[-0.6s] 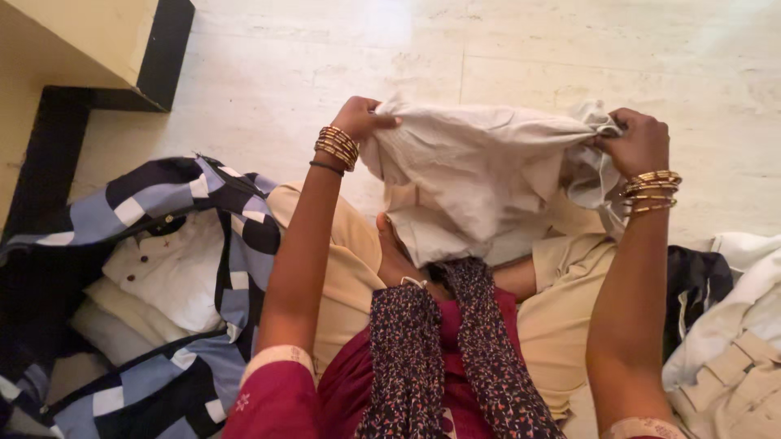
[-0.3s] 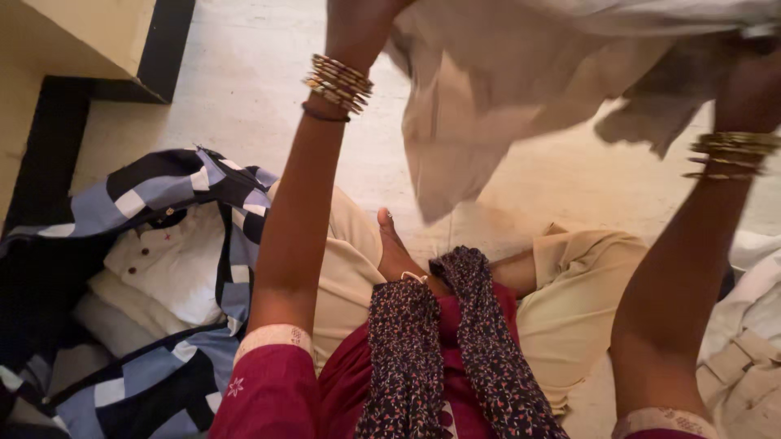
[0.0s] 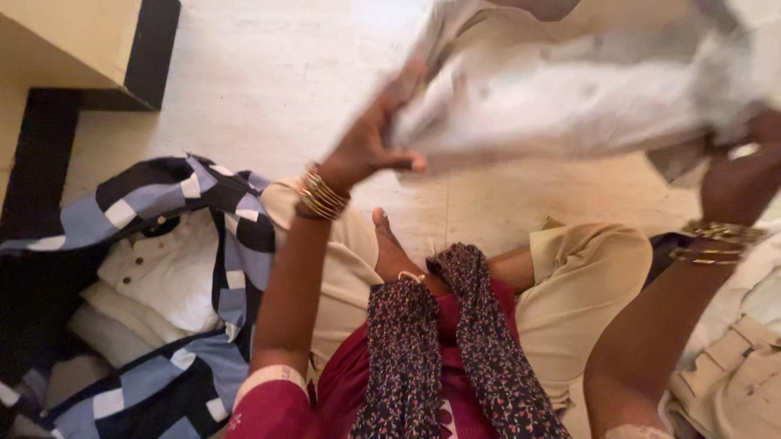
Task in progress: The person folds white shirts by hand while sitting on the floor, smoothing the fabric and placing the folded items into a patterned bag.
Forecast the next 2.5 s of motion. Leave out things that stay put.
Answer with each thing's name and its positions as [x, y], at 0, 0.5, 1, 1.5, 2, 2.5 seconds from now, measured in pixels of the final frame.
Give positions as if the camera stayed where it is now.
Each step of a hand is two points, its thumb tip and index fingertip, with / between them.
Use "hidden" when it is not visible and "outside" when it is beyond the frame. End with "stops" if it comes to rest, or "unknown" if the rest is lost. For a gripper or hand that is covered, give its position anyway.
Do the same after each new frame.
light grey-white button-up shirt: [574, 91] [508, 136] [504, 134] [506, 139] [502, 130] [509, 136]
left hand: [423, 157]/[414, 74] [424, 196]/[423, 179] [427, 169]/[425, 170] [429, 156]/[427, 154] [445, 171]/[441, 161] [444, 179]/[443, 176]
right hand: [688, 157]/[714, 137] [481, 184]/[475, 168] [448, 187]/[456, 176] [446, 190]/[450, 186] [446, 180]/[450, 173] [448, 184]/[450, 174]

